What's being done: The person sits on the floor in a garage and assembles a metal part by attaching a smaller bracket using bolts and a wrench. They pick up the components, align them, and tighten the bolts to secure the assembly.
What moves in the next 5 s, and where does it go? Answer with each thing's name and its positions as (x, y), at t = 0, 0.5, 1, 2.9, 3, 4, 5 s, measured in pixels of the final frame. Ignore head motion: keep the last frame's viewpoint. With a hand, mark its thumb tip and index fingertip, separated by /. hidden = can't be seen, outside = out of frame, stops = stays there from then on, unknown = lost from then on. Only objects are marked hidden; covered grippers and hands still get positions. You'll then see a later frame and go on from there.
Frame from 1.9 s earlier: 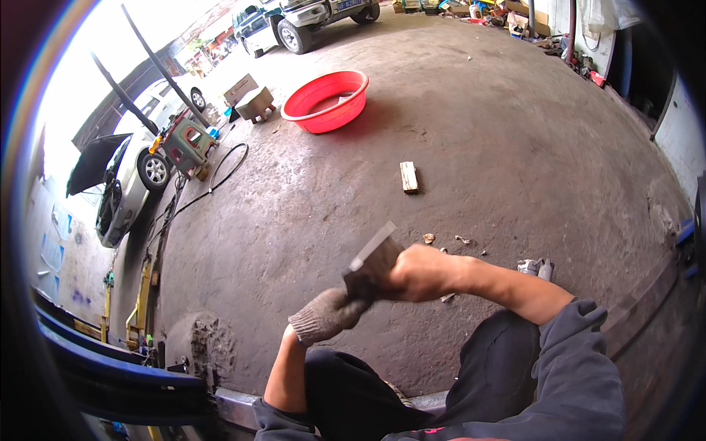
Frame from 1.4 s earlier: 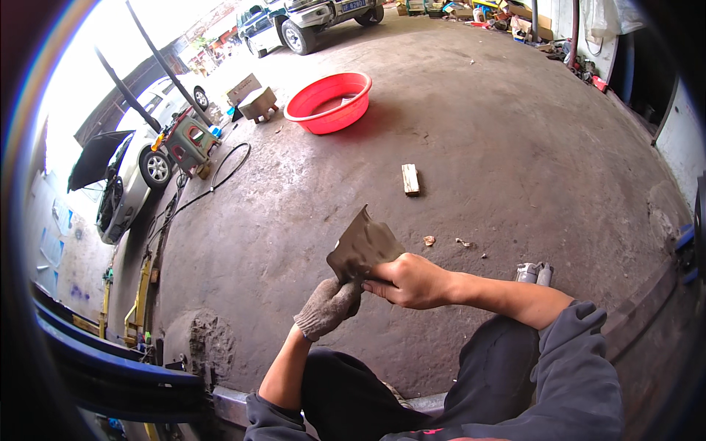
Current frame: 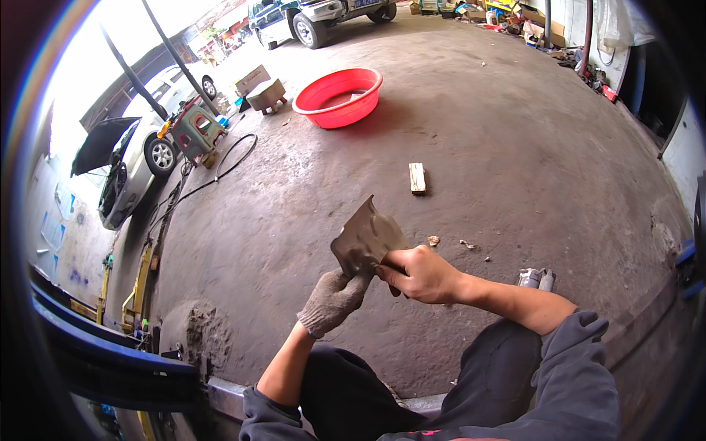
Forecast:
curved sheet-metal shield with bracket: (367, 239) (394, 271) (378, 246) (391, 248) (391, 251) (385, 243) (379, 249)
left hand: (367, 273)/(363, 292) (378, 311)/(372, 308) (376, 281)/(369, 294) (392, 289)/(390, 286) (392, 290)/(391, 287) (393, 275)/(392, 283) (389, 265)/(399, 289)
right hand: (378, 272)/(390, 277) (398, 300)/(398, 299) (382, 283)/(402, 276) (410, 280)/(402, 276) (410, 282)/(403, 276) (394, 265)/(408, 258) (400, 262)/(401, 252)

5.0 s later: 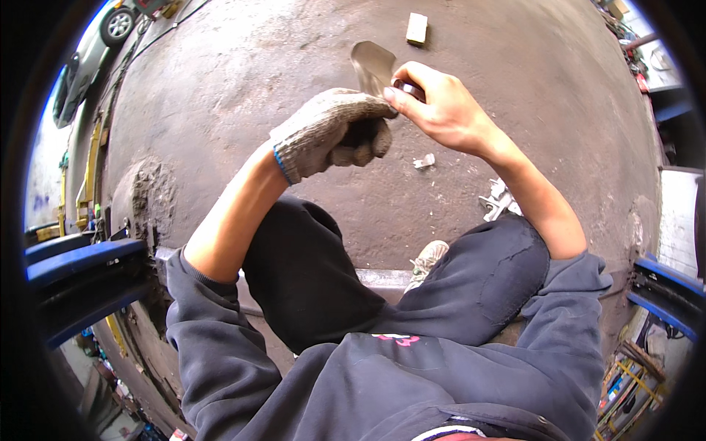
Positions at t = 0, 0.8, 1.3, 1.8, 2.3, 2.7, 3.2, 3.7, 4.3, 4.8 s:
curved sheet-metal shield with bracket: (375, 69) (371, 46) (373, 27) (280, 8) (257, 23) (231, 62) (342, 54) (469, 54) (453, 57) (412, 56)
small steel wrench: (409, 90) (447, 105) (396, 154) (475, 167) (491, 145) (485, 126) (472, 92) (514, 123) (530, 115) (502, 99)
small dark bolt: hidden hidden hidden (475, 139) (475, 139) (473, 135) (465, 93) (492, 96) hidden hidden
left hand: (385, 95)/(391, 131) (372, 67)/(377, 104) (359, 56)/(382, 70) (270, 50)/(302, 50) (250, 71)/(272, 52) (238, 112)/(243, 92) (346, 108)/(344, 90) (472, 120)/(476, 115) (431, 126)/(441, 100) (408, 112)/(410, 90)
right hand: (397, 96)/(398, 86) (418, 68)/(414, 75) (382, 91)/(375, 104) (469, 146)/(465, 149) (484, 142)/(483, 145) (473, 138)/(476, 136) (465, 95)/(466, 90) (505, 116)/(497, 87) (466, 102)/(472, 95) (437, 89)/(442, 87)

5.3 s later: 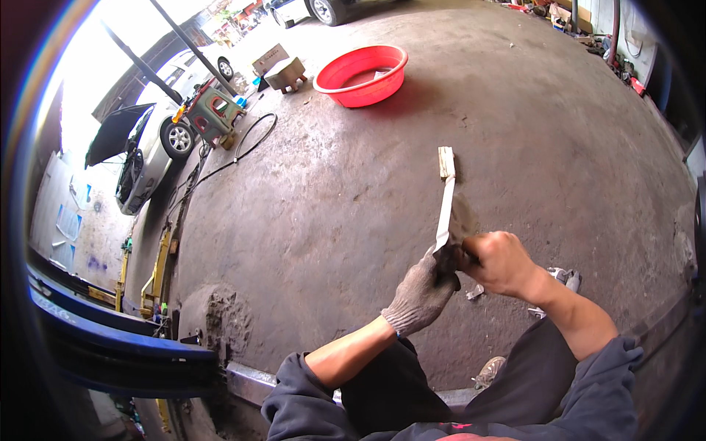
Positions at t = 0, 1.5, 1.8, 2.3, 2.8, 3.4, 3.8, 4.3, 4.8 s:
curved sheet-metal shield with bracket: (450, 223) (454, 227) (451, 226) (452, 226) (450, 225) (433, 228) (434, 235) (440, 244) (444, 252)
small steel wrench: hidden hidden (531, 252) (529, 252) (526, 251) (512, 243) (503, 238) (490, 231) (494, 245)
left hand: (450, 275)/(452, 256) (451, 285)/(453, 262) (451, 284)/(454, 260) (448, 280)/(449, 261) (449, 283)/(449, 259) (442, 264)/(447, 259) (439, 255)/(445, 270) (438, 257)/(442, 280) (439, 270)/(443, 285)
right hand: (457, 259)/(473, 254) (463, 266)/(475, 258) (466, 267)/(475, 255) (454, 263)/(469, 261) (459, 271)/(470, 260) (446, 269)/(465, 260) (457, 264)/(462, 256) (455, 285)/(457, 285) (454, 291)/(463, 284)

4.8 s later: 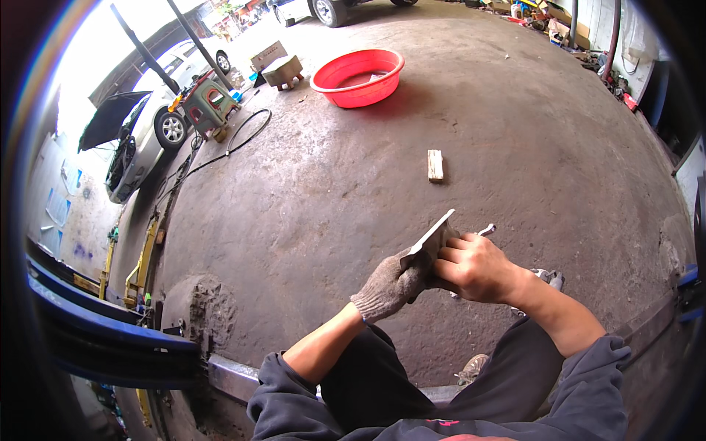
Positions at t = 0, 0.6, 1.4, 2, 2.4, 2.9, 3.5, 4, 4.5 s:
curved sheet-metal shield with bracket: (431, 239) (414, 221) (426, 239) (402, 215) (392, 212) (429, 234) (409, 222) (410, 210) (437, 241)
small steel wrench: (479, 235) (430, 265) (422, 273) (415, 279) (424, 263) (476, 223) (422, 254) (413, 280) (494, 251)
left hand: (426, 256)/(429, 273) (408, 242)/(410, 240) (416, 262)/(416, 256) (388, 236)/(393, 234) (382, 225)/(390, 222) (420, 256)/(421, 249) (398, 232)/(404, 233) (397, 224)/(401, 218) (427, 264)/(426, 256)
right hand: (439, 278)/(449, 271) (422, 255)/(428, 279) (423, 283)/(435, 275) (413, 249)/(405, 281) (416, 265)/(430, 272) (430, 273)/(441, 267) (413, 261)/(434, 263) (407, 279)/(424, 287) (438, 285)/(450, 277)

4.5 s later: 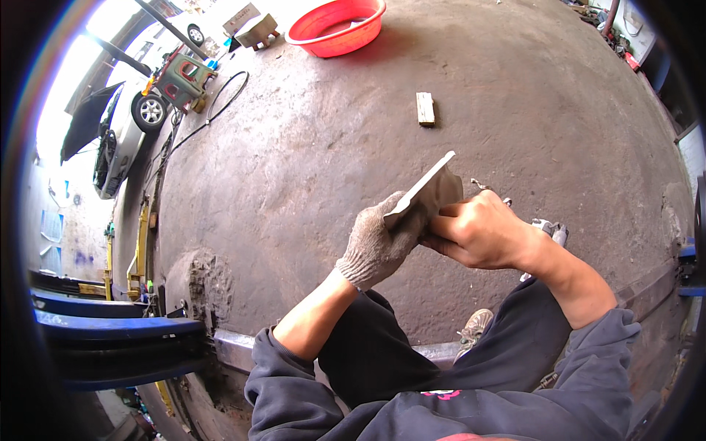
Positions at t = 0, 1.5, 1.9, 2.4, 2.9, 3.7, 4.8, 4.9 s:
curved sheet-metal shield with bracket: (429, 194) (393, 164) (412, 177) (427, 204) (422, 200) (409, 184) (417, 181) (419, 181)
small steel wrench: (496, 205) (411, 223) (431, 220) (458, 207) (484, 194) (434, 226) (487, 184) (489, 187)
left hand: (419, 221)/(417, 212) (373, 175)/(380, 166) (401, 200)/(404, 195) (412, 233)/(418, 211) (410, 224)/(408, 220) (387, 202)/(397, 203) (404, 203)/(404, 192) (408, 205)/(408, 194)
right hand: (432, 245)/(446, 235) (399, 222)/(415, 233) (417, 230)/(431, 220) (422, 249)/(433, 227) (415, 247)/(437, 227) (403, 234)/(425, 232) (416, 225)/(430, 219) (418, 226)/(430, 220)

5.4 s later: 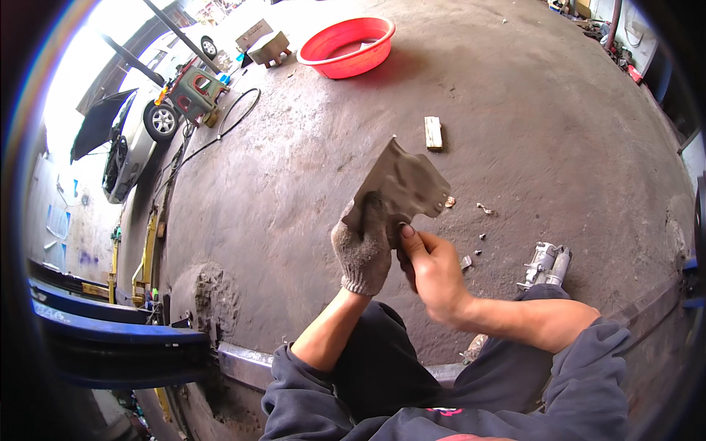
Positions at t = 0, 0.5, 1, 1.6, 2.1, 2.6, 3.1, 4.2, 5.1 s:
curved sheet-metal shield with bracket: (399, 187) (426, 201) (437, 222) (424, 215) (401, 183) (419, 192) (436, 217) (401, 198) (426, 218)
small steel wrench: (407, 248) (426, 254) (431, 252) (435, 250) (414, 241) (425, 238) hidden (402, 264) (432, 261)
left hand: (374, 199)/(383, 196) (401, 217)/(406, 217) (424, 241)/(422, 234) (407, 222)/(410, 221) (376, 191)/(383, 193) (393, 196)/(399, 198) (417, 232)/(420, 232) (368, 204)/(375, 199) (399, 235)/(406, 233)
right hand: (404, 228)/(402, 263) (415, 258)/(428, 257) (432, 268)/(444, 261) (421, 257)/(435, 254) (409, 217)/(405, 255) (411, 242)/(420, 248) (427, 261)/(440, 253) (403, 247)/(394, 268) (420, 267)/(438, 263)

